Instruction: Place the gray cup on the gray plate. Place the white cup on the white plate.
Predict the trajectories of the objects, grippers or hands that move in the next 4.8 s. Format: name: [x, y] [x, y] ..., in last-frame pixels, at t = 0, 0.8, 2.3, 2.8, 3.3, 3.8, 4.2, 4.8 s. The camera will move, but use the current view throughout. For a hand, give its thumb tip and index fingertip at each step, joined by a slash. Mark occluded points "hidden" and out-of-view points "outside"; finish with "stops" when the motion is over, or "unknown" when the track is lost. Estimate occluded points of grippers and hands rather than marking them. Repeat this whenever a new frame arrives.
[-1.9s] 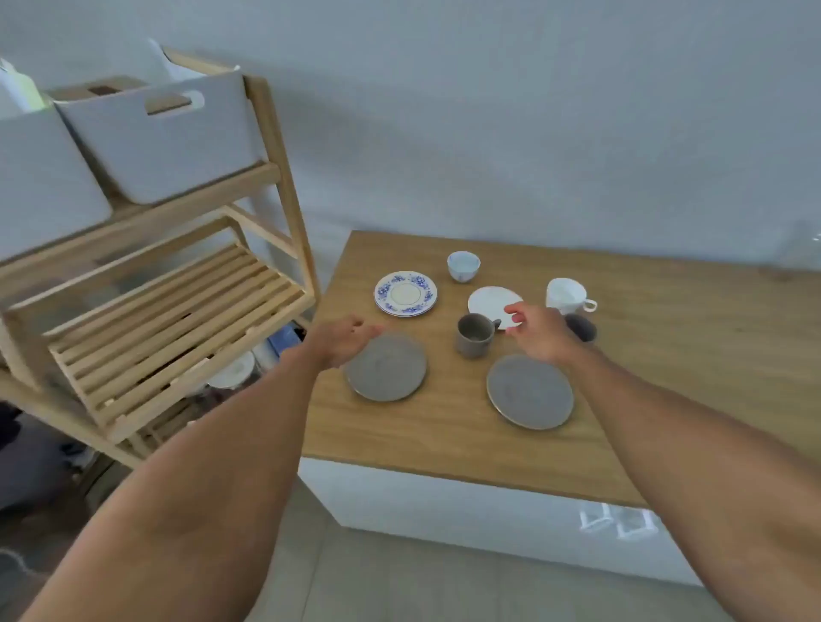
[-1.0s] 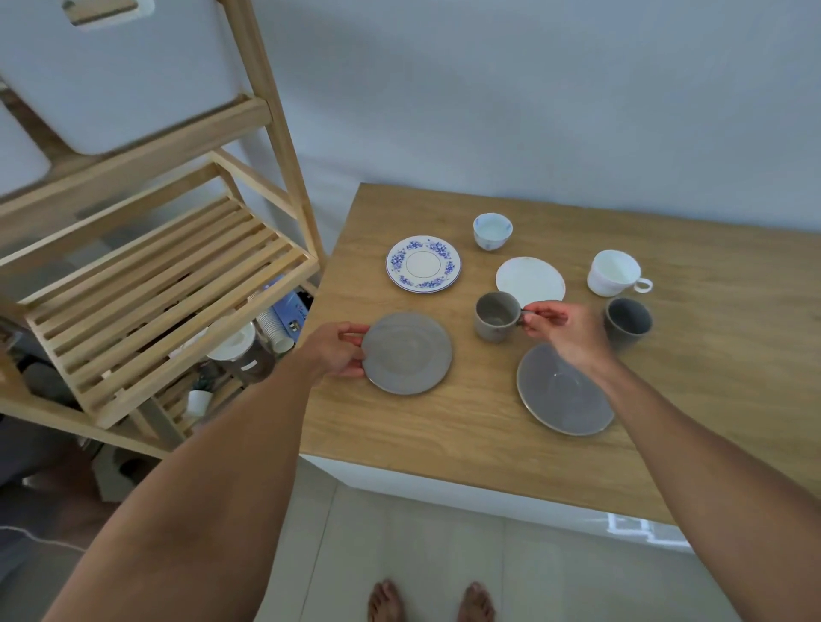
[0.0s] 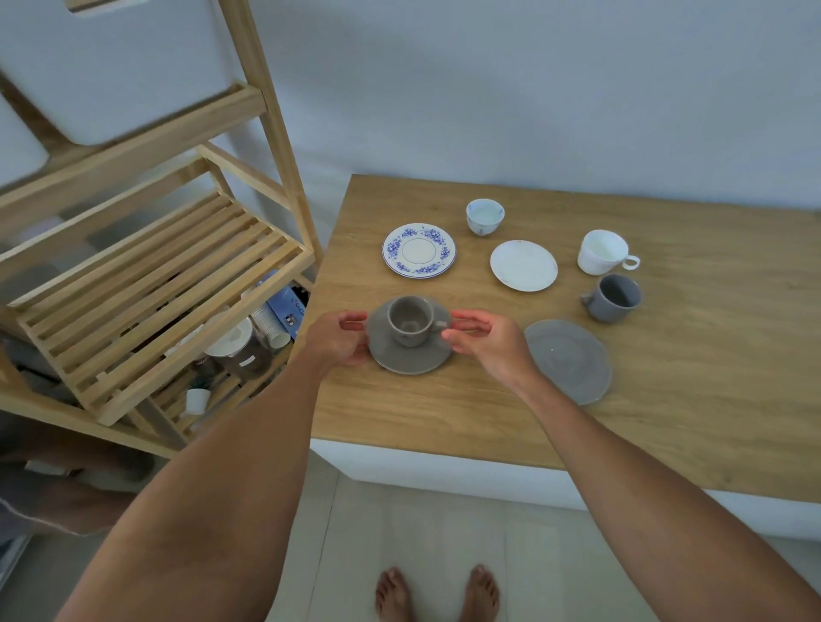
gray cup: [614, 298] [614, 298] [576, 348] stops
white cup: [603, 253] [603, 253] [603, 253] [603, 253] [601, 248] [544, 247] stops
left hand: [369, 336]/[366, 317] [550, 284]/[544, 274] [531, 353]/[529, 335] [523, 287]/[496, 283] [506, 273]/[496, 258] [509, 270]/[503, 255] [504, 269]/[496, 254] [408, 245]/[404, 236]
right hand: [445, 336]/[454, 316] [637, 324]/[665, 287] [583, 373]/[601, 331] [643, 275]/[651, 260] [636, 257]/[630, 254] [580, 251]/[573, 248] [573, 247]/[572, 240] [490, 231]/[500, 198]

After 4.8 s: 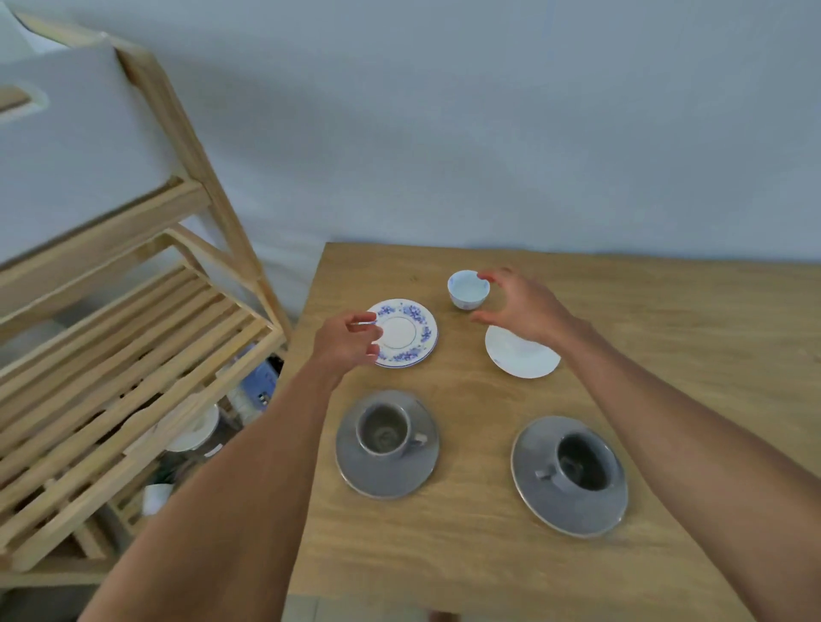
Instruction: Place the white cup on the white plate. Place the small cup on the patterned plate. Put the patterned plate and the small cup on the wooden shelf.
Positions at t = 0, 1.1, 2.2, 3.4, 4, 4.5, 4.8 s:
small pale blue cup: [468, 290] [396, 324] [256, 352] [19, 401] outside stops
blue-and-white patterned plate: [400, 332] [400, 332] [258, 362] [30, 409] [14, 406] stops
left hand: [381, 334]/[377, 321] [367, 333]/[363, 321] [220, 381]/[216, 369] outside outside [166, 330]/[173, 328] [362, 275]/[362, 273]
right hand: [472, 318]/[481, 278] [389, 343]/[397, 299] [296, 343]/[294, 336] [71, 385]/[73, 373] [76, 374]/[85, 366] [238, 323]/[241, 319] [434, 270]/[432, 265]

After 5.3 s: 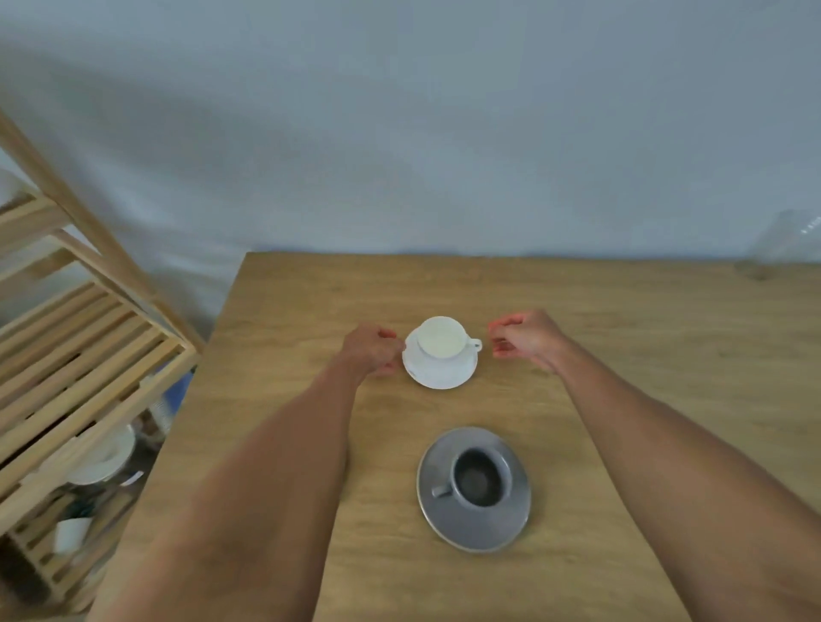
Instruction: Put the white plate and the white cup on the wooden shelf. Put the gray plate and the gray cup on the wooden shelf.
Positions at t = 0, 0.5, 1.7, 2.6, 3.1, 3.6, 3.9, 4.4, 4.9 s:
gray cup: [279, 457] [279, 457] [279, 457] [279, 457] [279, 457] [279, 457] [279, 457] [269, 447] [102, 447]
gray plate: [308, 465] [308, 465] [308, 465] [308, 465] [308, 465] [308, 465] [308, 465] [285, 455] [137, 456]
white cup: [443, 340] [420, 328] [22, 378] [25, 336] stops
white plate: [440, 359] [419, 347] [42, 393] [42, 349] stops
left hand: [404, 346]/[398, 339] [381, 356]/[389, 339] outside/[1, 410] [14, 378]/[3, 369] [10, 393]/[10, 392] [131, 433]/[136, 430] [237, 473]/[234, 456] [218, 481]/[224, 467] [35, 509]/[45, 493]
right hand: [489, 337]/[491, 335] [456, 343]/[457, 339] [79, 368]/[83, 360] [83, 327]/[73, 322] [95, 341]/[92, 339] [261, 361]/[258, 357] [340, 422]/[339, 424] [323, 438]/[322, 434] [159, 433]/[159, 420]

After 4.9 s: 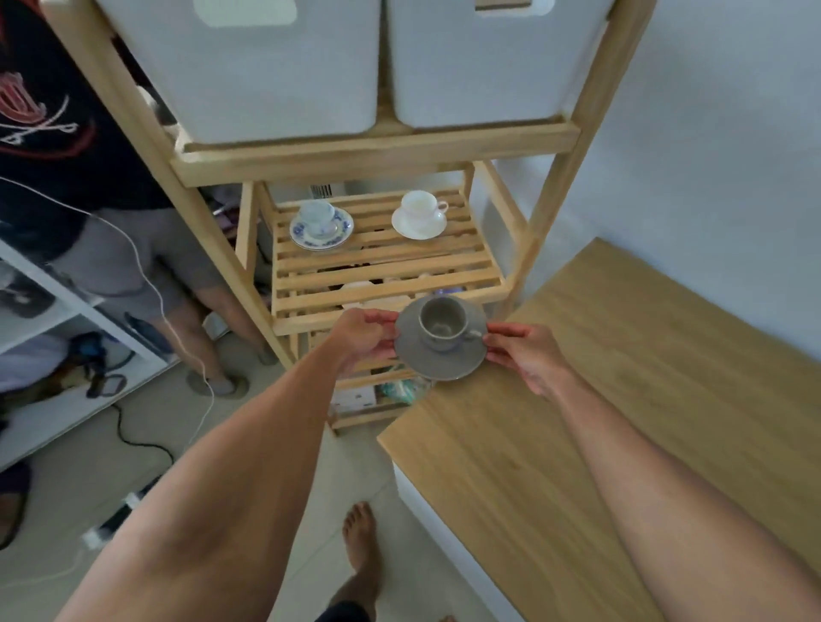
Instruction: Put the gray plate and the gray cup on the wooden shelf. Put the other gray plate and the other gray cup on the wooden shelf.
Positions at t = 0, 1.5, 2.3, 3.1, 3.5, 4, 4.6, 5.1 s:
gray cup: [444, 322] [331, 273] [324, 273] stops
gray plate: [441, 341] [333, 288] [325, 287] stops
gray cup: [687, 560] [687, 560] [687, 560] [687, 560] [665, 528] [569, 389] [458, 304] [441, 294]
gray plate: [657, 567] [657, 567] [657, 567] [657, 567] [743, 614] [596, 415] [458, 295] [436, 276]
left hand: [396, 334]/[401, 326] [298, 286]/[300, 278] [370, 264]/[374, 253] [717, 568]/[712, 562] [688, 556]/[697, 534] [558, 386]/[557, 376] [420, 292]/[425, 282] [405, 275]/[411, 262]
right hand: [483, 342]/[484, 331] [361, 280]/[363, 271] [524, 314]/[523, 307] outside outside [649, 431]/[647, 415] [496, 292]/[493, 284] [470, 269]/[467, 263]

